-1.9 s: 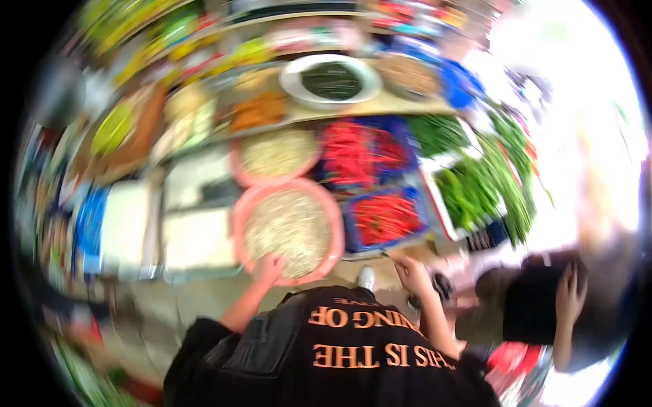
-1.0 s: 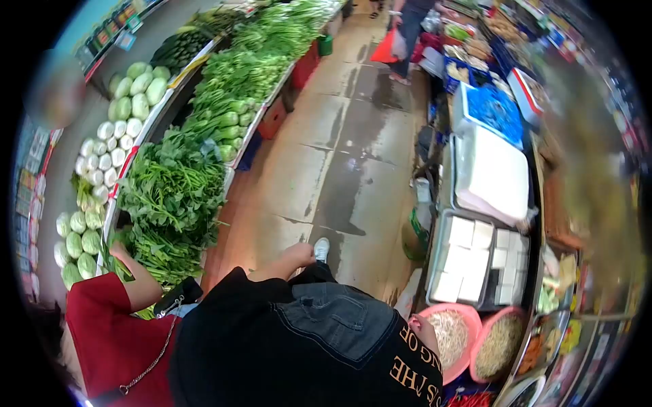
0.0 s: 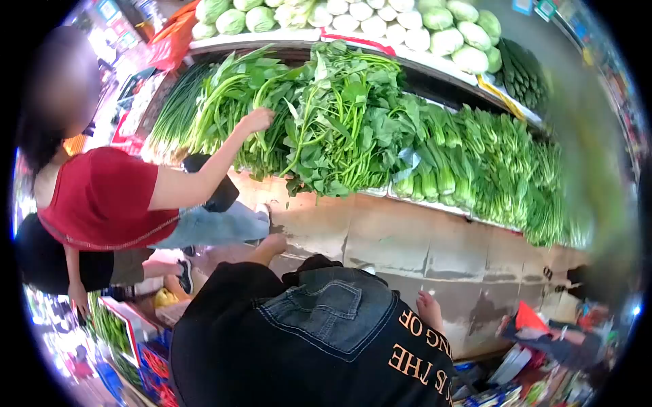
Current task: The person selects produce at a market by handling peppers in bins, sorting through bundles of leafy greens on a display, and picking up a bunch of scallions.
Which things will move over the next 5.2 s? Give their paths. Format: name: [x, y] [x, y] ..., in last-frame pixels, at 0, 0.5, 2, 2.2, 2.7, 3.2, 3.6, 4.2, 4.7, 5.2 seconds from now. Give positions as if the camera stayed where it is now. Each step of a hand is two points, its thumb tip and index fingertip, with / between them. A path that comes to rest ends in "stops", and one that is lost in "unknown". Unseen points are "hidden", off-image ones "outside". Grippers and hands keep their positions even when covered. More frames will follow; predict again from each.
left hand: [287, 246]/[283, 246] [345, 237]/[342, 234] [323, 207]/[320, 211] [326, 206]/[323, 208] [327, 214]/[323, 216] [327, 209]/[323, 212] [320, 206]/[316, 209] [328, 208]/[325, 210] [327, 213]/[325, 214] [336, 206]/[331, 208]
right hand: [419, 302]/[420, 295] [441, 276]/[440, 273] [453, 216]/[450, 214] [451, 211]/[448, 208] [448, 207]/[445, 205] [447, 217]/[445, 216] [444, 228]/[442, 226] [442, 198]/[438, 196] [442, 208]/[440, 206] [441, 207]/[438, 205]

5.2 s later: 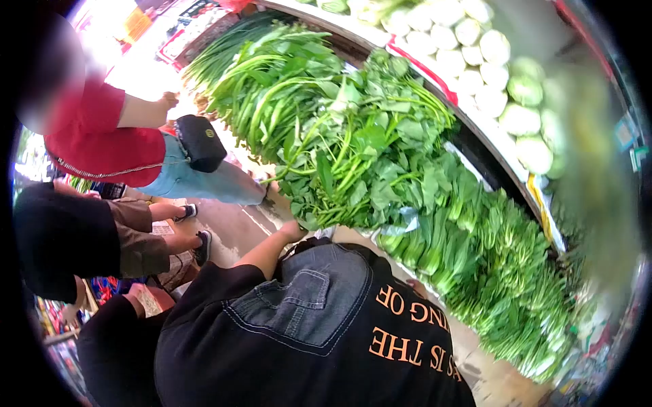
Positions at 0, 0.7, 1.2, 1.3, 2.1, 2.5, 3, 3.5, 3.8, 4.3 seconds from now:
single leafy green stalk: hidden hidden hidden hidden [309, 135] [315, 131] [315, 126] [311, 116] [304, 97] [349, 122]
bunch of broad-leaved thin-stemmed greens: hidden [355, 150] [355, 150] [355, 150] [355, 150] [355, 150] [365, 148] [365, 153] [360, 152] [376, 147]
left hand: [308, 231]/[304, 228] [301, 234]/[298, 232] [311, 166]/[312, 157] [322, 165]/[322, 155] [275, 165]/[279, 161] [275, 179]/[271, 165] [280, 175]/[281, 167] [272, 165]/[277, 159] [292, 151]/[302, 145] [342, 166]/[349, 156]
right hand: [407, 285]/[407, 280] [408, 288]/[408, 284] [406, 262]/[404, 261] [400, 253]/[398, 253] [346, 173]/[369, 166] [332, 166]/[370, 158] [360, 166]/[372, 151] [357, 173]/[368, 161] [368, 171]/[378, 165] [412, 210]/[409, 199]

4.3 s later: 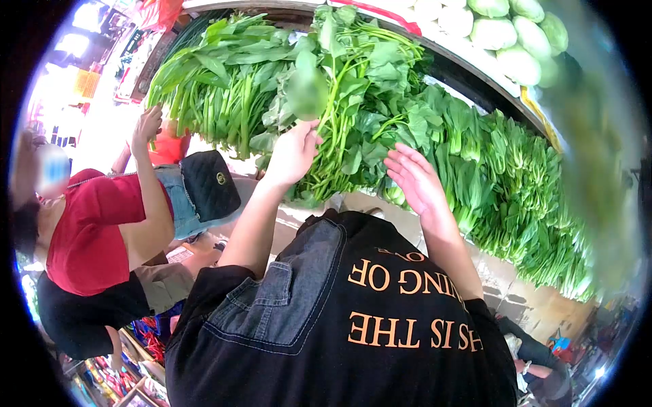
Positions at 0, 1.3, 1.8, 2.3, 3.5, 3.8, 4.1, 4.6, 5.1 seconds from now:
bunch of broad-leaved thin-stemmed greens: [341, 102] [336, 88] [327, 79] [319, 77] [358, 100] [353, 98] [353, 91] stops
left hand: [312, 134]/[316, 120] [329, 147]/[326, 110] [320, 116]/[306, 88] [311, 93]/[296, 69] [349, 142]/[341, 108] [347, 141]/[340, 107] [350, 139]/[343, 99] [344, 156]/[345, 116] [345, 158]/[343, 120]
right hand: [404, 156]/[398, 145] [401, 173]/[394, 166] [335, 127]/[338, 114] [315, 116]/[318, 91] [346, 144]/[349, 128] [360, 140]/[355, 119] [365, 142]/[374, 117] [348, 101]/[350, 80] [368, 104]/[365, 84]

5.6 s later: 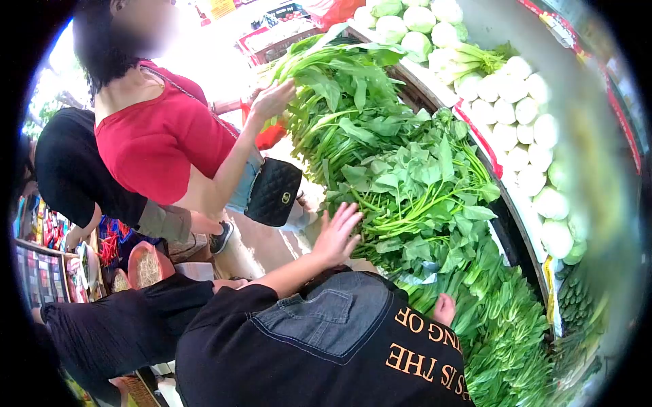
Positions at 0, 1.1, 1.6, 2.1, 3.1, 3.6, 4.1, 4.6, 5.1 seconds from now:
left hand: [358, 237]/[360, 213] [320, 263]/[319, 256] [314, 266]/[314, 260] [315, 274]/[315, 267] [351, 236]/[319, 220] [382, 202]/[357, 185] [326, 184]/[310, 174] [285, 149]/[281, 152] [293, 132]/[304, 138]
right hand: [442, 298]/[442, 295] [415, 317]/[415, 315] [412, 320]/[413, 317] [412, 316]/[413, 313] [425, 312]/[422, 309] [431, 321]/[427, 319] [449, 286]/[449, 280] [471, 220]/[478, 215] [397, 195]/[401, 188]

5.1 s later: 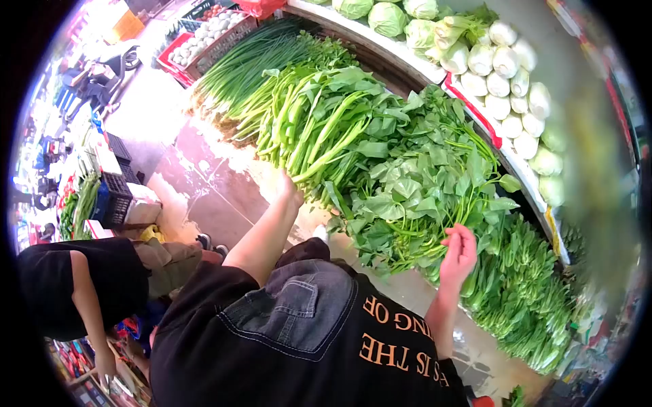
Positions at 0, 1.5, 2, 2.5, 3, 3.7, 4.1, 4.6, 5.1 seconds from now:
small bunch of thick-stemmed water spinach: hidden [372, 119] [408, 88] [355, 134] [355, 114] [336, 124] [346, 102] [336, 118] [360, 69]
large bunch of thick-stemmed water spinach: [321, 132] [321, 132] [321, 132] [321, 132] [303, 118] [318, 125] [319, 118] stops
left hand: [282, 166]/[294, 166] [321, 138]/[336, 124] [326, 136]/[333, 132] [317, 143]/[325, 137] [289, 116]/[276, 111] [293, 118]/[287, 109] [289, 112]/[291, 107] [291, 107]/[293, 105] [291, 99]/[297, 101]
right hand: [455, 235]/[456, 225] [347, 157]/[353, 154] [365, 117]/[375, 111] [318, 158]/[336, 154] [321, 135]/[325, 134] [305, 147]/[314, 144] [315, 123]/[323, 121] [300, 134]/[308, 130] [329, 94]/[341, 91]

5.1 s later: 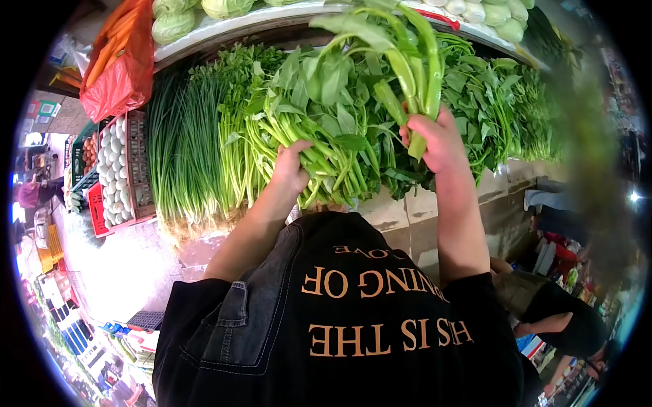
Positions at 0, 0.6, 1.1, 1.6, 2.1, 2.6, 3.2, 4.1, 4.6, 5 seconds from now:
small bunch of thick-stemmed water spinach: [413, 71] [366, 128] [402, 72] [379, 128] [376, 126] [377, 135] hidden hidden hidden hidden
large bunch of thick-stemmed water spinach: [297, 124] [293, 126] [293, 111] [300, 122] [299, 130] [295, 127] [264, 126] [218, 102] [267, 92] [328, 79]
left hand: [308, 142]/[310, 137] [311, 157]/[299, 144] [296, 129]/[299, 126] [314, 155]/[299, 141] [316, 162]/[297, 148] [308, 153]/[299, 145] [262, 156]/[269, 144] [232, 147]/[221, 114] [287, 133]/[261, 98] [367, 145]/[335, 112]
right hand: [409, 121]/[405, 106] [342, 173]/[358, 159] [380, 107]/[387, 92] [374, 165]/[381, 148] [379, 158]/[391, 144] [393, 157]/[402, 142] [345, 107]/[344, 89] [324, 94]/[321, 80] [336, 90]/[324, 81] [402, 118]/[388, 107]

